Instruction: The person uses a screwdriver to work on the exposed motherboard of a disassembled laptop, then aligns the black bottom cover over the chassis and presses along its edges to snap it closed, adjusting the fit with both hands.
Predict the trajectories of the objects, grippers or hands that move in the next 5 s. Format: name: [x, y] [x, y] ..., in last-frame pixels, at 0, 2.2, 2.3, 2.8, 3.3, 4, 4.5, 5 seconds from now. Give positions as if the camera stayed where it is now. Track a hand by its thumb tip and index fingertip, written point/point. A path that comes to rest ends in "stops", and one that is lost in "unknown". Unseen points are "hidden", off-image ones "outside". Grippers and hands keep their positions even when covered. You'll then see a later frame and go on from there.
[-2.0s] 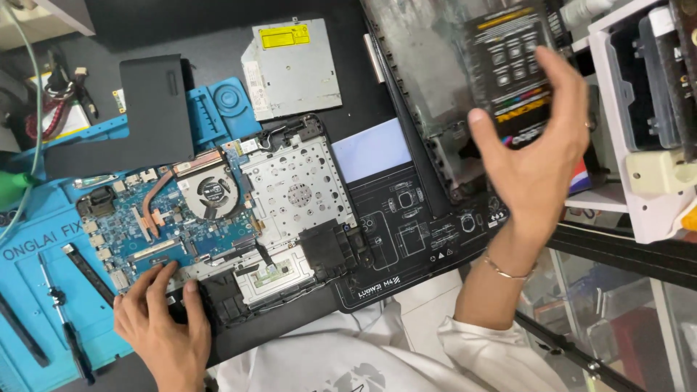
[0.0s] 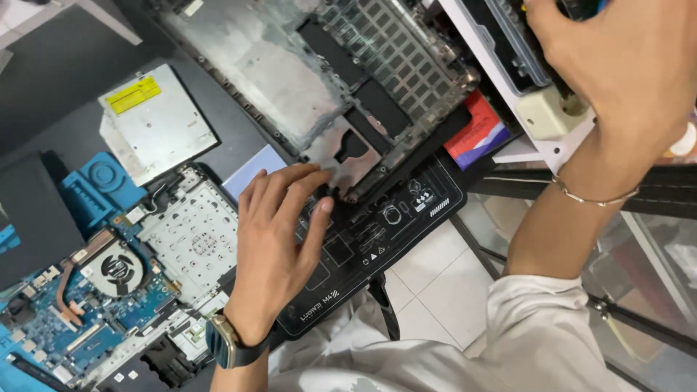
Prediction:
black laptop bottom cover: [321, 71] [321, 71] [306, 68] [303, 92] [299, 155] outside outside outside
left hand: [325, 200]/[320, 173] [293, 176]/[265, 152] [291, 177]/[262, 152] [259, 182]/[225, 162] [224, 280]/[206, 254] outside unknown
right hand: [559, 14]/[590, 6] [351, 5]/outside [347, 20]/outside [377, 20]/outside [381, 148]/[376, 99] outside outside outside

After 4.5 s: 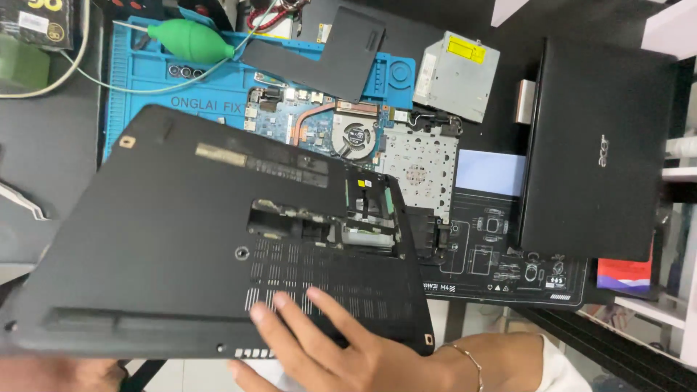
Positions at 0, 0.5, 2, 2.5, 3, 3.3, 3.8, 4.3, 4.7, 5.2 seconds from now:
black laptop bottom cover: [234, 240] [285, 242] [351, 195] [353, 195] [350, 197] [348, 201] [348, 193] [346, 191] [345, 186] [345, 206]
black L-shaped access panel: [343, 63] [343, 63] [343, 63] [343, 43] [347, 75] stops
right hand: [281, 376]/[258, 342] [318, 376]/[291, 355] [451, 219]/[456, 201] [457, 206]/[456, 204] [456, 190]/[465, 204] [455, 183]/[470, 203] [453, 176]/[468, 198] [458, 181]/[468, 182] [450, 191]/[467, 176] [454, 219]/[473, 196]

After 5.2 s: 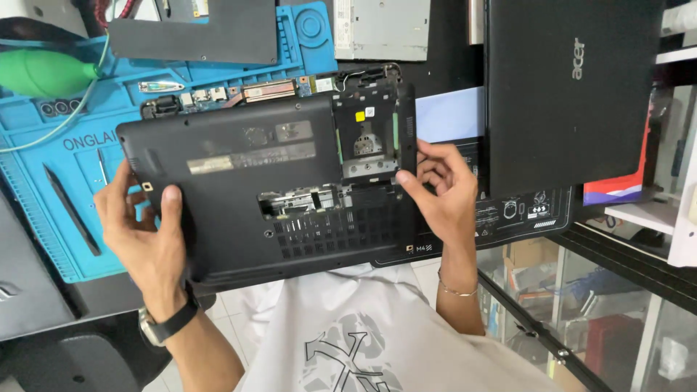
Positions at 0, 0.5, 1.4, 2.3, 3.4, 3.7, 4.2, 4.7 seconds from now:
black laptop bottom cover: [278, 191] [276, 204] [277, 154] [275, 155] [276, 154] [280, 158] [268, 169] [215, 167]
left hand: [178, 191]/[135, 162] [190, 223]/[143, 193] [189, 158]/[127, 123] [189, 162]/[134, 131] [192, 173]/[139, 145] [193, 166]/[137, 142] [159, 186]/[96, 155] [14, 236]/[9, 243]
right hand: [401, 173]/[417, 141] [400, 193]/[412, 169] [392, 123]/[410, 79] [394, 119]/[412, 87] [393, 125]/[407, 93] [394, 125]/[406, 95] [431, 129]/[423, 123] [433, 157]/[409, 136]

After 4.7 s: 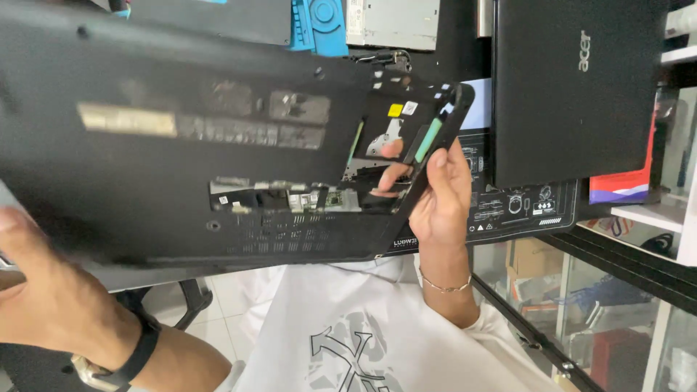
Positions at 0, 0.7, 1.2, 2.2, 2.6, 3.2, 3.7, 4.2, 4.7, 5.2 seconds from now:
black laptop bottom cover: [223, 152] [250, 95] [317, 163] [282, 135] [291, 143] [289, 145] [287, 141] [284, 146] [285, 139] [285, 154]
laptop chassis with exposed motherboard: [300, 196] [300, 196] [300, 196] [300, 196] [300, 196] [300, 196] [300, 196] [300, 196] [300, 196] [284, 156]
left hand: [23, 210]/[18, 219] [207, 183]/[176, 154] [207, 132]/[219, 98] [245, 73]/[236, 48] [149, 129]/[128, 111] [180, 156]/[160, 158] [180, 160]/[164, 161] [186, 165]/[163, 166] [205, 210]/[179, 203] [179, 228]/[164, 215]
right hand: [438, 152]/[415, 131] [409, 187]/[401, 154] [490, 156]/[462, 128] [400, 183]/[418, 169] [391, 183]/[422, 160] [390, 189]/[425, 164] [392, 189]/[424, 165] [400, 197]/[424, 172] [403, 206]/[422, 178] [418, 209]/[423, 186]

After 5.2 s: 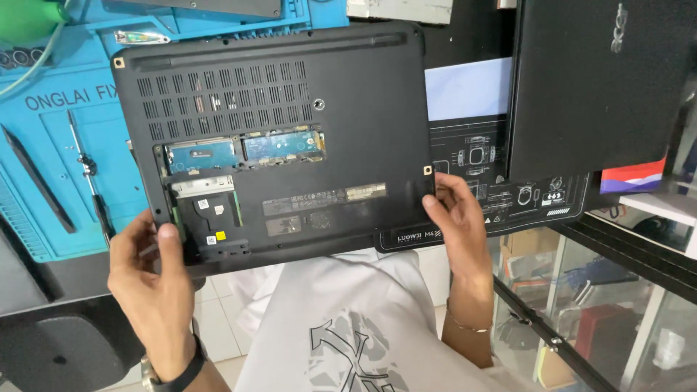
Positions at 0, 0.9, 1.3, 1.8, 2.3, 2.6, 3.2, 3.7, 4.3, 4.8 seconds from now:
black laptop bottom cover: [281, 145] [302, 143] [297, 155] [297, 151] [294, 154] [291, 156] [293, 155] [315, 160] [302, 168] [307, 165]
laptop chassis with exposed motherboard: [281, 150] [294, 147] [309, 144] [290, 156] [289, 160] [286, 162] [287, 160] [301, 161] [278, 173] [284, 170]
left hand: [167, 229]/[149, 214] [153, 239]/[188, 244] [206, 270]/[133, 240] [277, 250]/[267, 225] [272, 253]/[261, 219] [280, 252]/[272, 218] [263, 254]/[248, 222] [212, 283]/[178, 256] [188, 280]/[144, 259] [227, 280]/[209, 270]
right hand: [424, 201]/[429, 177] [470, 183]/[457, 153] [529, 195]/[496, 138] [549, 201]/[504, 144] [389, 233]/[403, 188] [397, 203]/[387, 190] [404, 199]/[391, 188] [422, 227]/[404, 221] [441, 215]/[422, 201] [443, 213]/[423, 204]

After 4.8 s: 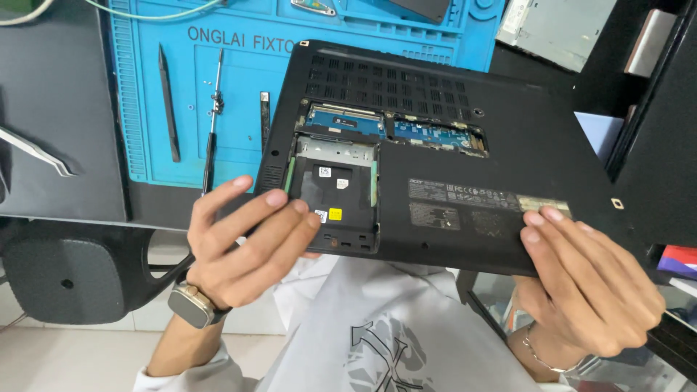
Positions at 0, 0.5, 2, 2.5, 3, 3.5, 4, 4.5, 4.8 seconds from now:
black laptop bottom cover: [436, 156] [426, 150] [531, 146] [533, 147] [530, 145] [543, 144] [558, 135] [573, 137] [555, 143]
laptop chassis with exposed motherboard: [433, 152] [427, 147] [530, 145] [532, 146] [529, 144] [542, 144] [556, 136] [571, 140] [552, 146]
left hand: [326, 240]/[319, 224] [314, 242]/[318, 234] [597, 246]/[629, 214] [591, 253]/[615, 217] [598, 259]/[612, 233] [617, 266]/[618, 215] [586, 275]/[607, 183] [600, 251]/[639, 193] [610, 263]/[655, 200]
right hand: [545, 243]/[531, 228] [536, 257]/[559, 229] [625, 273]/[650, 226] [641, 288]/[649, 232] [640, 297]/[632, 242] [660, 302]/[652, 231] outside/[645, 214] outside/[692, 201] [638, 259]/[666, 218]

